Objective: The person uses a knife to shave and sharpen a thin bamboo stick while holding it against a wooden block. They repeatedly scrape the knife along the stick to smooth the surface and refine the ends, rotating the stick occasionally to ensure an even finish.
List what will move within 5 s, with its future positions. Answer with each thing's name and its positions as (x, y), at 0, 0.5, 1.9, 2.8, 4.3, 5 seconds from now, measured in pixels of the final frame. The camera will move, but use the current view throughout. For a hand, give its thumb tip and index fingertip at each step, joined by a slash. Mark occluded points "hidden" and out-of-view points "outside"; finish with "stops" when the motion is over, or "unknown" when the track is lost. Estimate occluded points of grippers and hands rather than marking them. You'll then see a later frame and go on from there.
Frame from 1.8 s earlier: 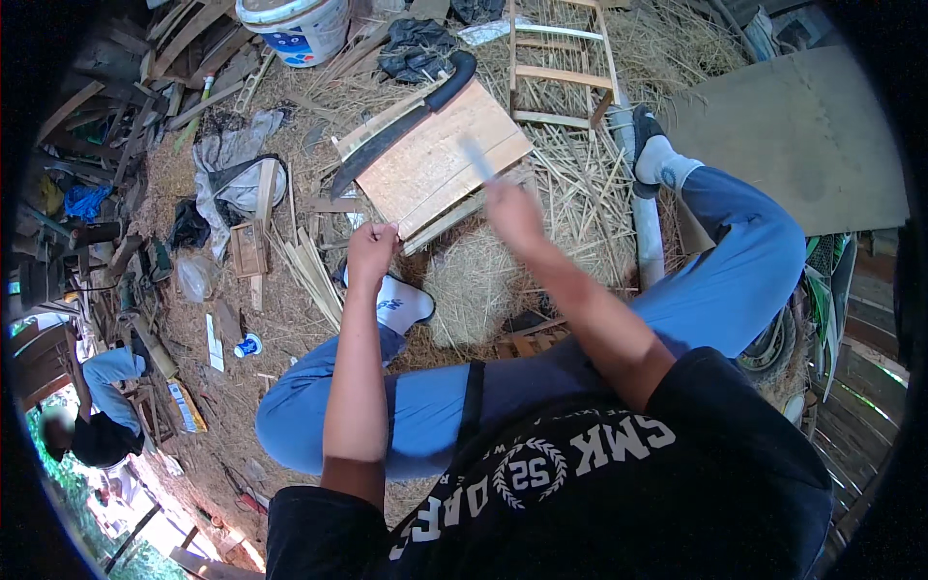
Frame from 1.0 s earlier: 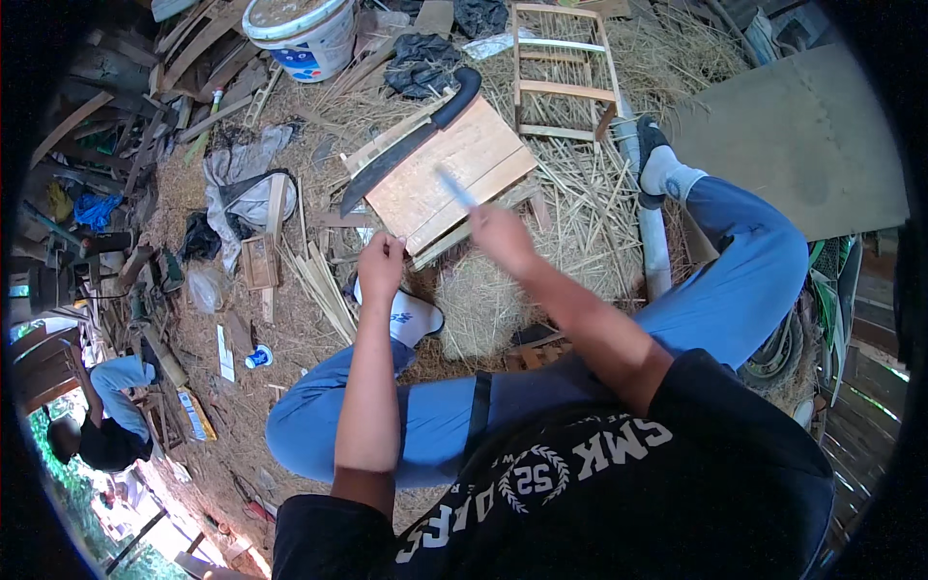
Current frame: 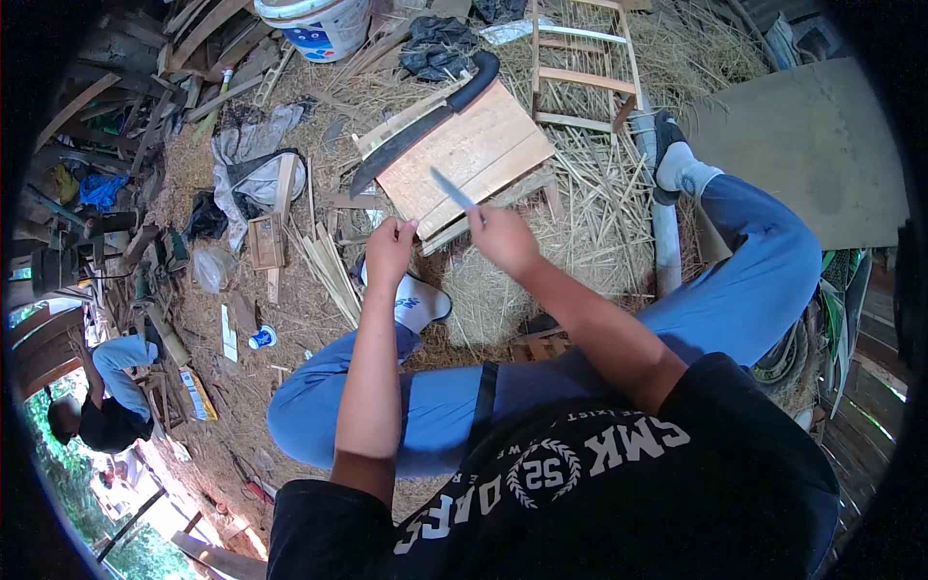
small black-handled knife: (461, 199) (512, 161) (461, 196) (518, 157) (459, 211) (527, 153)
right hand: (474, 210)/(480, 225) (517, 178)/(521, 193) (479, 204)/(483, 221) (519, 172)/(516, 191) (476, 218)/(485, 237) (532, 162)/(539, 179)

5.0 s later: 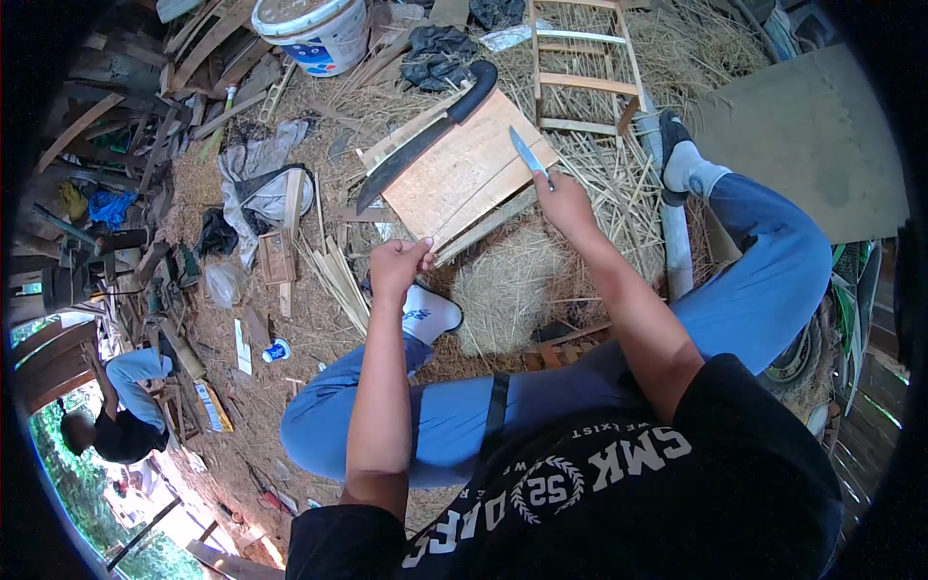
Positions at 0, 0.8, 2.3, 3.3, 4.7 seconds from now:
small black-handled knife: (532, 161) (487, 199) (514, 171) (505, 177) (471, 207)
right hand: (538, 170)/(546, 186) (498, 208)/(510, 221) (524, 183)/(528, 198) (513, 191)/(517, 209) (482, 218)/(489, 236)

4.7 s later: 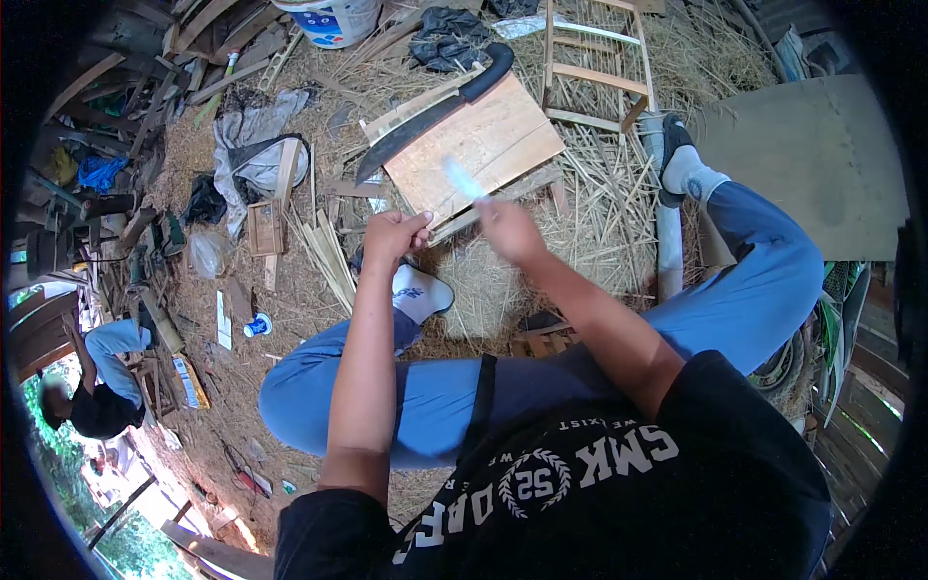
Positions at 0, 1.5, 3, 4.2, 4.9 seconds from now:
small black-handled knife: (471, 188) (489, 175) (508, 159) (471, 201) (451, 220)
right hand: (482, 200)/(486, 218) (501, 185)/(507, 203) (511, 175)/(516, 196) (480, 209)/(493, 226) (468, 219)/(479, 237)

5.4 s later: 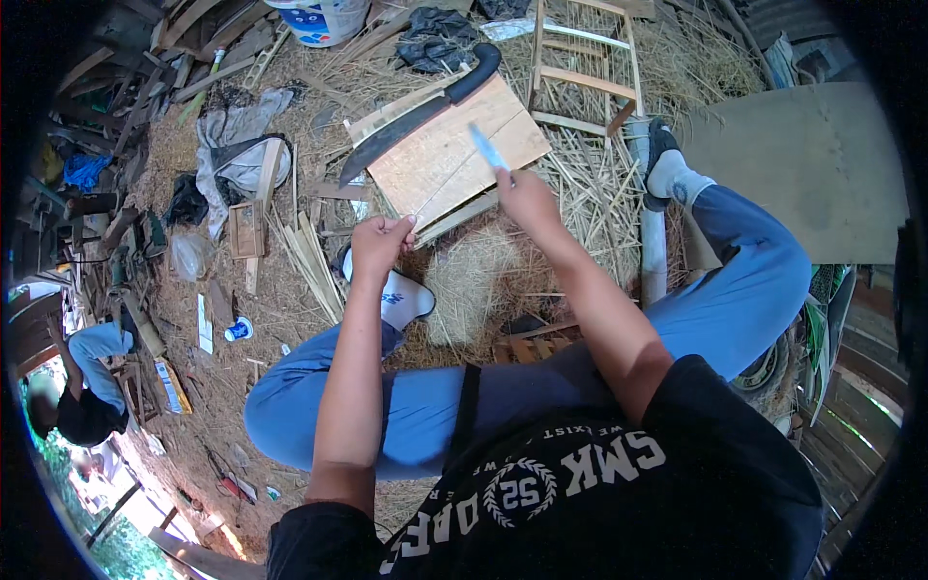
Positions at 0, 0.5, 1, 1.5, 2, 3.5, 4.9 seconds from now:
small black-handled knife: (494, 158) (552, 124) outside outside outside outside (532, 1)
thin bamboo stick: (464, 162) (463, 161) (464, 38) outside outside outside outside
left hand: (411, 216)/(406, 230) (404, 206)/(395, 220) (353, 55)/(352, 59) outside outside outside/(550, 9) (541, 8)/(549, 21)
right hand: (499, 168)/(503, 190) (554, 135)/(567, 156) (579, 38)/(580, 37) outside/(564, 10) outside/(525, 6) outside (582, 15)/(600, 9)

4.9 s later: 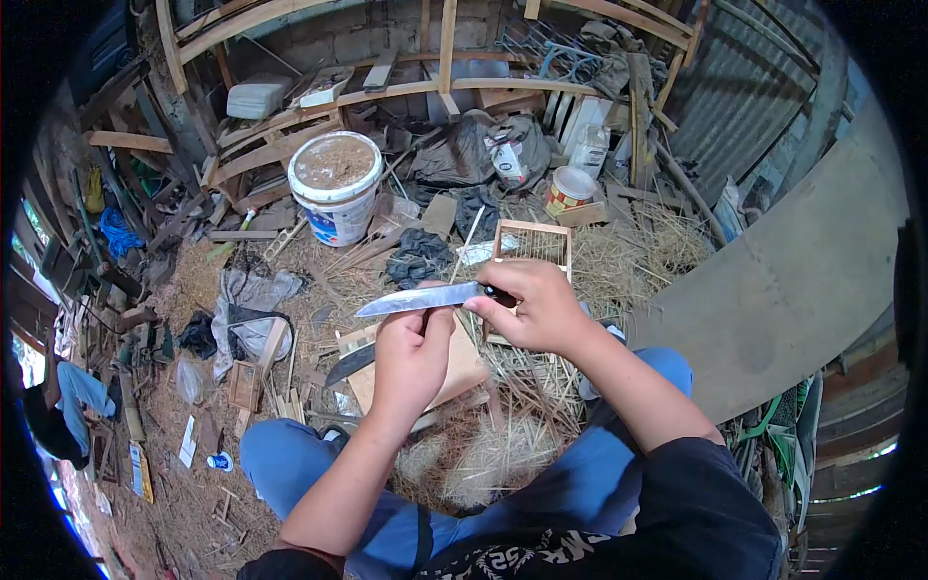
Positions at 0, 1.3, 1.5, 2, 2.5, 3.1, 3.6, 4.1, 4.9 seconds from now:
small black-handled knife: (442, 296) (451, 293) (447, 297) (452, 302) (462, 263) (487, 223) (511, 222) (525, 250) (495, 345)
thin bamboo stick: (460, 258) (460, 263) (459, 264) (464, 269) (452, 279) (446, 285) (456, 297) (453, 323) (433, 396)
left hand: (447, 302)/(454, 308) (450, 308)/(457, 308) (449, 309)/(453, 305) (453, 308)/(461, 315) (443, 308)/(454, 319) (439, 314)/(449, 322) (443, 324)/(452, 335) (410, 360)/(411, 363) (389, 408)/(383, 409)
right hand: (472, 305)/(491, 291) (481, 301)/(496, 284) (476, 304)/(490, 287) (477, 304)/(488, 284) (482, 275)/(492, 262) (496, 244)/(506, 245) (506, 231)/(502, 261) (506, 276)/(522, 286) (482, 358)/(485, 370)

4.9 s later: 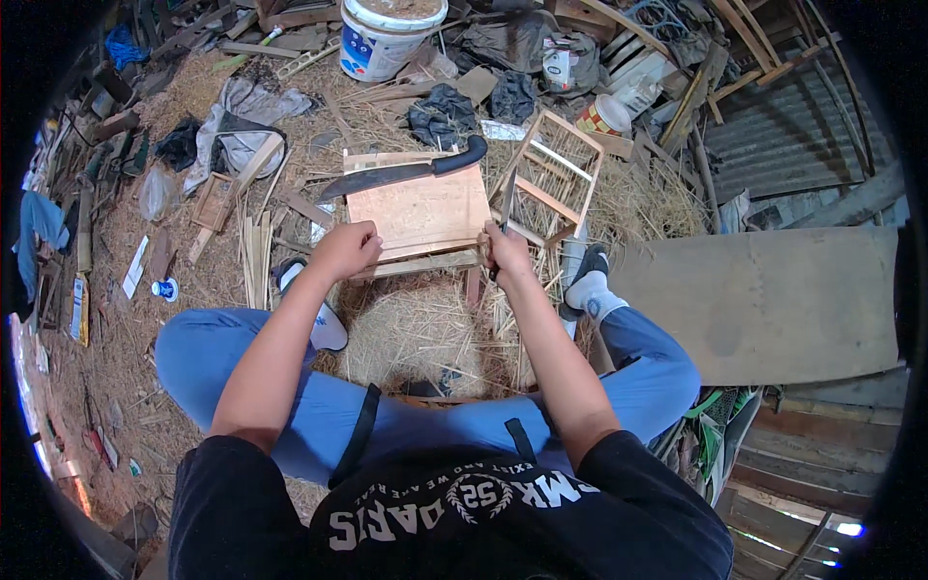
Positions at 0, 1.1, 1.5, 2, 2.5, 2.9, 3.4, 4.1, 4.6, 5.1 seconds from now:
small black-handled knife: (506, 213) (463, 235) (448, 238) (465, 232) (398, 250) (411, 247) (459, 233) (428, 243) (475, 241) (440, 239)
thin bamboo stick: (428, 244) (410, 246) stops
left hand: (379, 242)/(370, 243) (363, 256)/(347, 261) (365, 254)/(348, 260) (361, 256)/(342, 262) stops
right hand: (488, 221)/(487, 235) (465, 248)/(462, 261) (449, 251)/(449, 264) (463, 242)/(456, 255) (410, 261)/(411, 269) (417, 262)/(419, 276) (450, 249)/(442, 267) (438, 255)/(433, 268) (468, 252)/(461, 261) (439, 255)/(433, 268)

